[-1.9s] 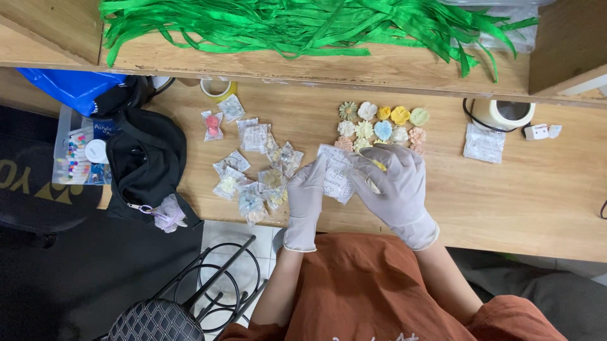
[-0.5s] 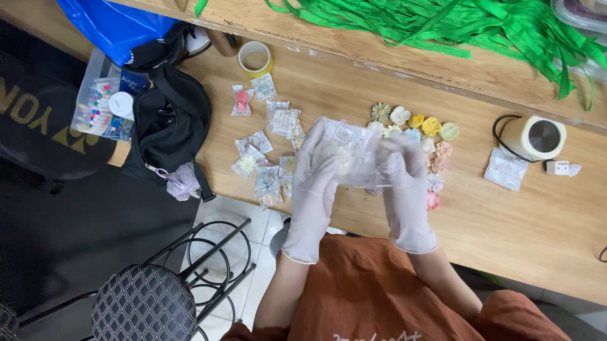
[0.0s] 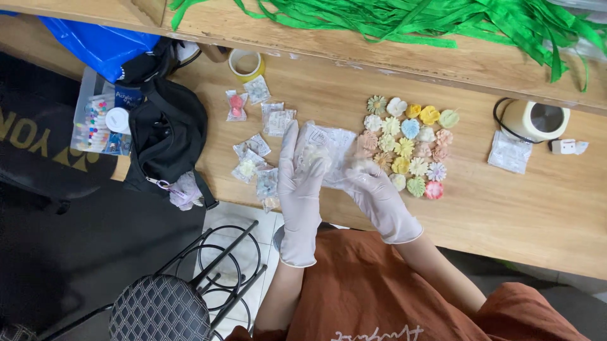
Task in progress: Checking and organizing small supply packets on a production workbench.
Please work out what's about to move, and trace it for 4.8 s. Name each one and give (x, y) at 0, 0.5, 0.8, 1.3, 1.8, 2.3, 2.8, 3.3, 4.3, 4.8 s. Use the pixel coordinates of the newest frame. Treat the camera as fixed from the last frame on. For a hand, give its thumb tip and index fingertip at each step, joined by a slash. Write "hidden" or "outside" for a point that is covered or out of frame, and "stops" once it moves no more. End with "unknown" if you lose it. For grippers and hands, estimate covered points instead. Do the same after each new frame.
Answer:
clear printed plastic packet: (327, 154) (357, 170) (352, 183) (348, 187) (336, 189) (310, 188) (309, 190) (321, 189) (400, 181) (461, 209)
small cream wax flower: (316, 161) (362, 169) (359, 178) (354, 186) (361, 191) (358, 184) (360, 179) stops
left hand: (326, 165)/(295, 126) (353, 169)/(344, 130) (356, 186)/(346, 147) (347, 187)/(344, 165) (328, 189)/(326, 174) (299, 187)/(298, 172) (300, 188)/(299, 172) (310, 188)/(309, 173) (380, 164)/(383, 162) (472, 178)/(461, 175)
right hand: (355, 172)/(354, 166) (380, 177)/(345, 162) (368, 186)/(345, 172) (359, 189)/(336, 183) (363, 198)/(344, 180) (357, 186)/(353, 181) (360, 187)/(355, 185) (369, 195)/(359, 192) (432, 165)/(423, 172) (476, 188)/(471, 195)

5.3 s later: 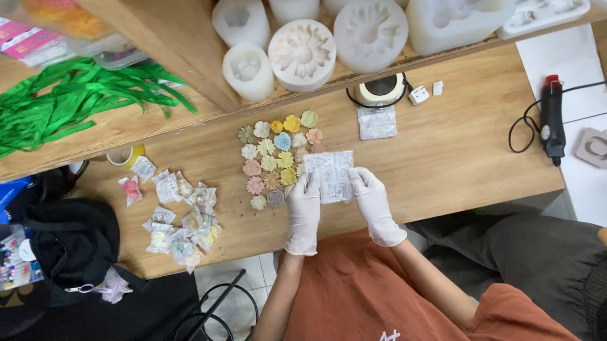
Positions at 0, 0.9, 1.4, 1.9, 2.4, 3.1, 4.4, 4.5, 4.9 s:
clear printed plastic packet: (329, 176) (307, 217) (274, 210) (260, 213) hidden hidden hidden hidden hidden
stack of empty printed packets: (377, 122) (379, 117) (362, 132) (267, 222) (190, 227) (169, 219) (166, 189) (165, 187) (159, 199)
left hand: (321, 176)/(321, 172) (301, 215)/(292, 219) (268, 210)/(265, 211) (250, 200)/(262, 198) (177, 221)/(189, 204) (167, 221)/(175, 201) (148, 185)/(160, 159) (141, 184)/(152, 158) (127, 194)/(146, 171)
right hand: (350, 171)/(345, 178) (381, 116)/(404, 115) (368, 131)/(369, 130) (272, 211)/(268, 200) (198, 224)/(202, 208) (177, 230)/(187, 196) (188, 229)/(161, 211) (185, 227)/(158, 210) (181, 236)/(147, 215)

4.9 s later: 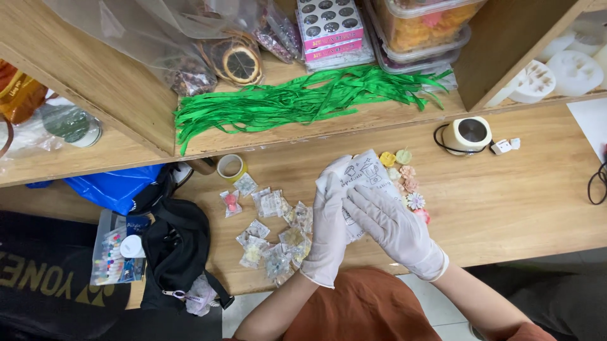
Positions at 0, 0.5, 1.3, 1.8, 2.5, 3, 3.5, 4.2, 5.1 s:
stack of empty printed packets: (365, 185) (425, 185) (423, 193) (392, 163) (313, 37) (331, 38) (328, 27) (333, 31) (314, 44)
pink and white boxes: (330, 27) (330, 27) (337, 7) outside outside outside outside (313, 5) (329, 10)
left hand: (333, 179)/(346, 162) (339, 66)/(336, 1) (331, 27)/outside (332, 13)/outside outside (332, 19)/outside (302, 19)/outside (297, 31)/outside (315, 20)/(325, 8)
right hand: (368, 227)/(348, 200) (439, 196)/(441, 177) (439, 200)/(437, 186) (406, 175)/(409, 158) (334, 53)/(316, 35) (323, 57)/(326, 43) (312, 69)/(319, 47) (309, 64)/(318, 52) (307, 64)/(315, 52)

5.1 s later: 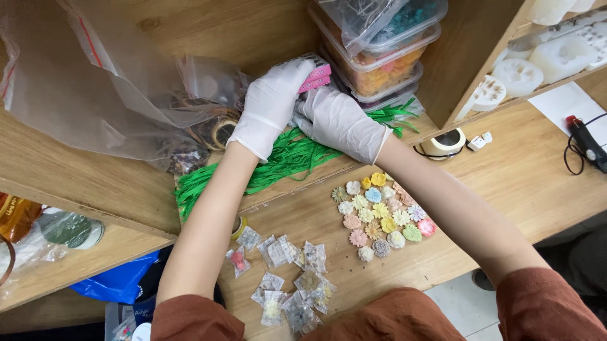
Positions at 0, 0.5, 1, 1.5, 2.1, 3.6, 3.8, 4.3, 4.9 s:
stack of empty printed packets: (305, 110) (342, 109) (342, 109) (342, 109) (342, 109) (342, 109) (342, 109) hidden hidden
pink and white boxes: (311, 75) (309, 81) (315, 87) (308, 75) (313, 73) (331, 98) (331, 98) hidden hidden
left hand: (299, 83)/(305, 72) (307, 99)/(307, 78) (336, 117)/(323, 61) (317, 98)/(336, 61) (328, 109)/(348, 93) (457, 273)/(416, 246) (454, 284)/(418, 261) (447, 306)/(448, 301) (221, 286)/(208, 279)
right hand: (298, 122)/(303, 110) (322, 117)/(312, 96) (411, 167)/(470, 86) (473, 178)/(540, 98) (475, 171)/(501, 108) (541, 155)/(474, 95) (519, 165)/(468, 113) (503, 178)/(468, 145) outside/(289, 338)

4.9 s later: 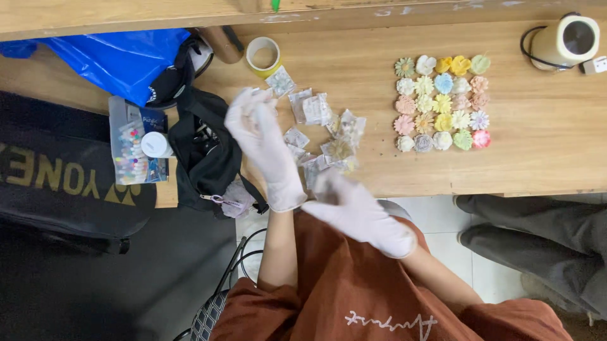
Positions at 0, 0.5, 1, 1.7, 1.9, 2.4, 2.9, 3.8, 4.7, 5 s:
clear printed plastic packet: (280, 81) (280, 81) (280, 81) (277, 72) (291, 95) (391, 145) (490, 137) (456, 142) (412, 131) (388, 133)
pale blue wax daisy: hidden hidden hidden hidden hidden hidden hidden hidden (447, 108) (429, 109)
packet with bright pink flower: (265, 96) (265, 96) (265, 96) (264, 89) (264, 86) (274, 85) stops
left hand: (267, 108)/(252, 94) (226, 105)/(225, 97) (290, 91)/(285, 74) (280, 87)/(278, 76) (276, 97)/(278, 95) (395, 157)/(382, 143) (476, 137)/(465, 117) (440, 143)/(438, 129) (401, 104)/(400, 57) (392, 130)/(372, 58)
right hand: (313, 201)/(324, 190) (268, 194)/(274, 186) (282, 173)/(291, 163) (352, 186)/(354, 181) (362, 164)/(363, 149) (400, 159)/(409, 133) (512, 134)/(512, 113) (495, 128)/(501, 119) (438, 142)/(458, 129) (419, 138)/(389, 126)

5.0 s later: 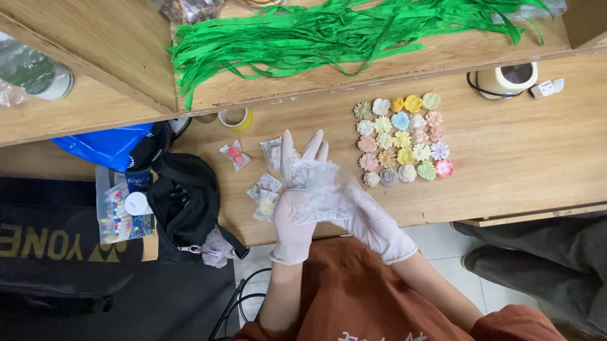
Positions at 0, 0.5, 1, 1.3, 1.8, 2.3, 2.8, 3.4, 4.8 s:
clear printed plastic packet: (318, 192) (323, 204) (300, 211) (284, 229) (274, 224) (278, 235) (277, 204) (319, 183) (370, 204)
pale blue wax daisy: (321, 182) (322, 193) (327, 199) (337, 129) (343, 103) (343, 107) (348, 106) stops
left hand: (307, 196)/(288, 132) (316, 212)/(303, 149) (296, 225)/(278, 182) (272, 243)/(247, 192) (260, 234)/(243, 189) (261, 247)/(270, 226) (266, 219)/(252, 184) (326, 206)/(325, 198) (364, 208)/(353, 191)
right hand: (353, 190)/(330, 179) (336, 203)/(322, 192) (341, 193)/(325, 193) (335, 135)/(327, 135) (341, 117)/(338, 111) (341, 115)/(338, 114) (321, 153)/(300, 165) (345, 188)/(343, 183) (391, 198)/(387, 194)

